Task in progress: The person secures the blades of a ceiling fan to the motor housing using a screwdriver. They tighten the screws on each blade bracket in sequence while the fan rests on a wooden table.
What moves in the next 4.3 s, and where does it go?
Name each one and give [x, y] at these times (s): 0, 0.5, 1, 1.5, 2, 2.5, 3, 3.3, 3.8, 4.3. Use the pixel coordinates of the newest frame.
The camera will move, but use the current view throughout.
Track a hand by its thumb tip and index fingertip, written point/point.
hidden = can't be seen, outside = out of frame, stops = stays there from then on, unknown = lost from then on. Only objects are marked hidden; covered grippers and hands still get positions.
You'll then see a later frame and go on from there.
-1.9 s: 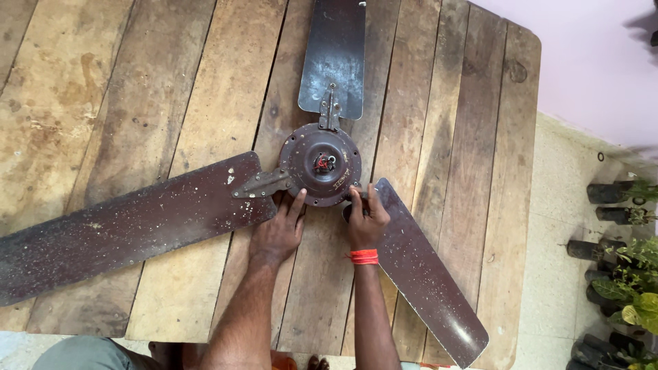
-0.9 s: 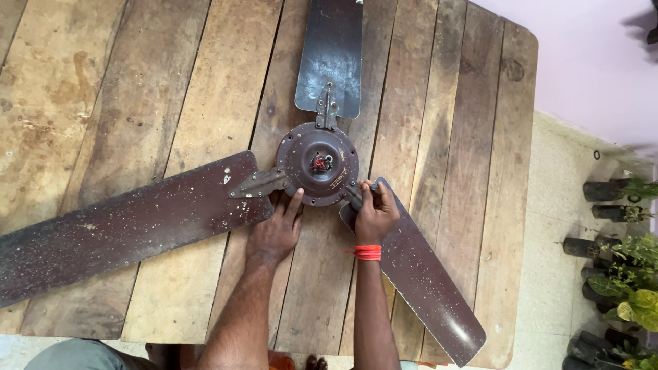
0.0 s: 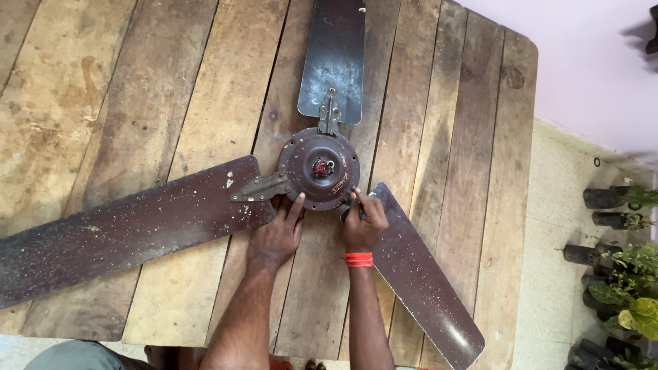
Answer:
right hand: [355, 195]/[358, 191] [358, 187]/[361, 180] [361, 191]/[362, 185] [363, 186]/[366, 177] [363, 195]/[362, 198] [358, 193]/[362, 201] [363, 198]/[367, 200] [355, 198]/[364, 200] [357, 194]/[363, 203] [360, 196]/[364, 197]

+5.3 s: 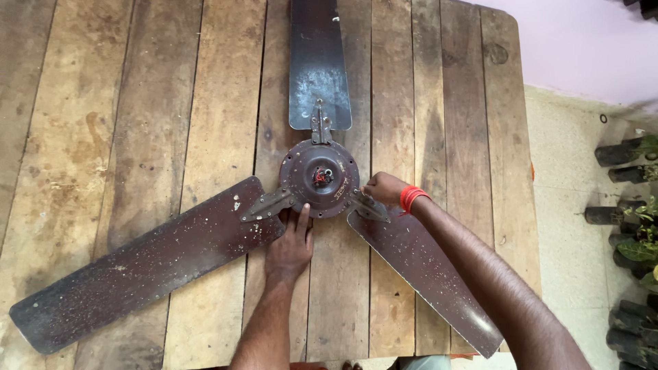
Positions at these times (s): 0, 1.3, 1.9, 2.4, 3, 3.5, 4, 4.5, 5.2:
small screwdriver: [361, 191] [357, 196] [359, 198] [358, 198] [358, 195] [358, 193] [351, 226] [343, 262] [339, 268]
left hand: [312, 236]/[302, 204] [313, 236]/[300, 205] [312, 237]/[301, 203] [310, 235]/[302, 202] [310, 236]/[301, 204] [311, 235]/[302, 203] [311, 233]/[304, 202] [311, 235]/[302, 203] [336, 271]/[340, 263]
right hand: [363, 190]/[376, 199] [368, 198]/[361, 198] [364, 199]/[370, 204] [363, 201]/[358, 209] [361, 196]/[362, 207] [368, 202]/[361, 198] [367, 196]/[374, 194] [347, 270]/[345, 268] [345, 258]/[339, 269]

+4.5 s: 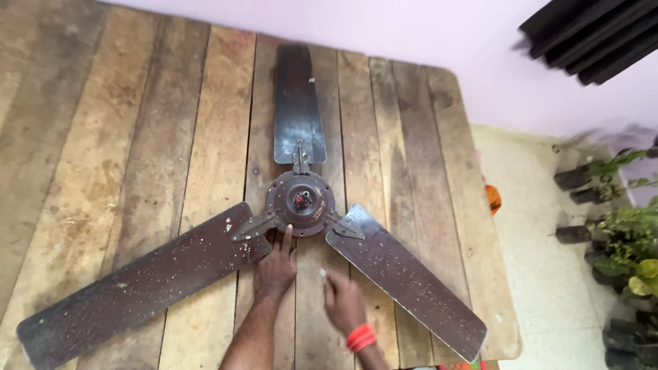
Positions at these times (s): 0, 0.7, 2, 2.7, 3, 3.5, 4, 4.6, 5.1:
small screwdriver: [324, 273] [323, 282] [269, 295] [279, 231] [288, 226] [293, 208] [299, 205] [308, 202] [313, 201]
left hand: [295, 253]/[286, 224] [320, 285]/[324, 278] [275, 292]/[273, 291] [282, 229]/[281, 227] [292, 222]/[293, 218] [302, 209]/[297, 198] [305, 205]/[303, 199] [306, 203]/[309, 190] [312, 200]/[316, 194]
right hand: [328, 281]/[326, 280] [326, 271]/[323, 283] [302, 260]/[305, 237] [293, 249]/[313, 232] [298, 255]/[315, 243] [289, 259]/[304, 248] [287, 261]/[300, 252] [286, 259]/[300, 245] [287, 256]/[300, 246]

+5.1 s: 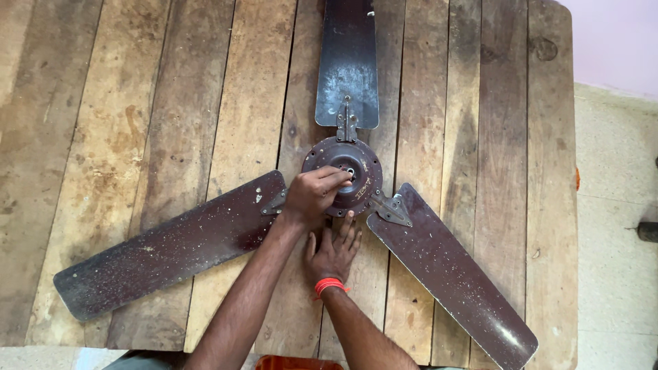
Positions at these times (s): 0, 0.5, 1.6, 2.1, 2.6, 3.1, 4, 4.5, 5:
small screwdriver: [344, 182] [338, 182] [340, 176] [338, 209] [348, 212] [336, 182] [343, 178] [343, 180] hidden
left hand: [344, 181]/[349, 174] [347, 184]/[339, 176] [338, 179]/[338, 172] [343, 200]/[335, 193] [330, 221]/[337, 211] [332, 185]/[331, 174] [327, 187]/[341, 170] [334, 186]/[342, 173] [342, 178]/[349, 175]

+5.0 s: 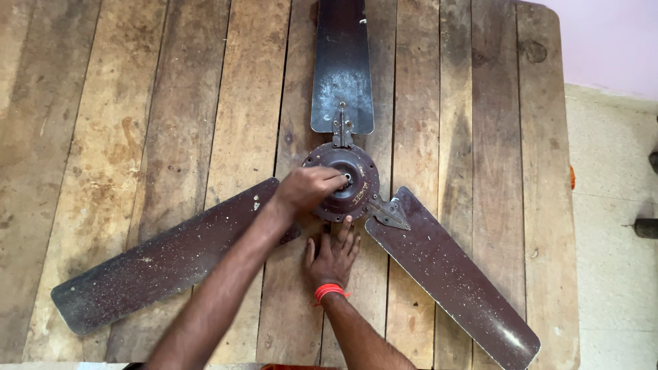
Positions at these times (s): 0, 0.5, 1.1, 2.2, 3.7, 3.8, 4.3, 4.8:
left hand: [337, 182]/[344, 178] [337, 184]/[331, 179] [330, 182]/[321, 180] [331, 189]/[323, 183] [321, 188]/[324, 188] [315, 183]/[322, 176] [333, 192]/[331, 186] [335, 191]/[330, 186]

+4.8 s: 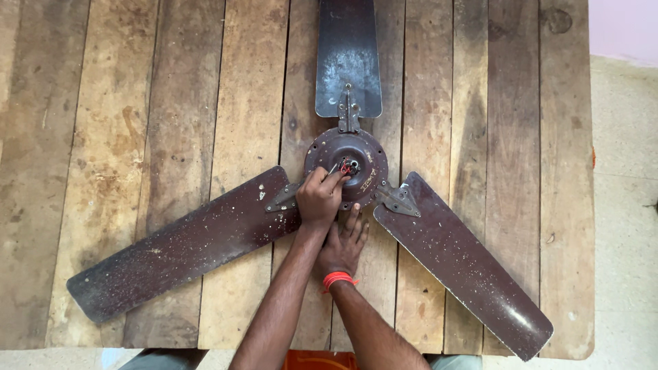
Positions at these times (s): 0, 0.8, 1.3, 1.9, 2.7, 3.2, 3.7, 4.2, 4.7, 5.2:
small screwdriver: [333, 170] [328, 179] [334, 172] [340, 172] [346, 177] [347, 173] [351, 169] stops
left hand: [347, 178]/[341, 173] [337, 177]/[337, 180] [340, 173]/[343, 171] [339, 172]/[345, 161] [342, 176]/[348, 167] [344, 174]/[346, 167] [344, 172]/[359, 153] [340, 172]/[355, 156] [346, 170]/[353, 164] [345, 170]/[351, 161]

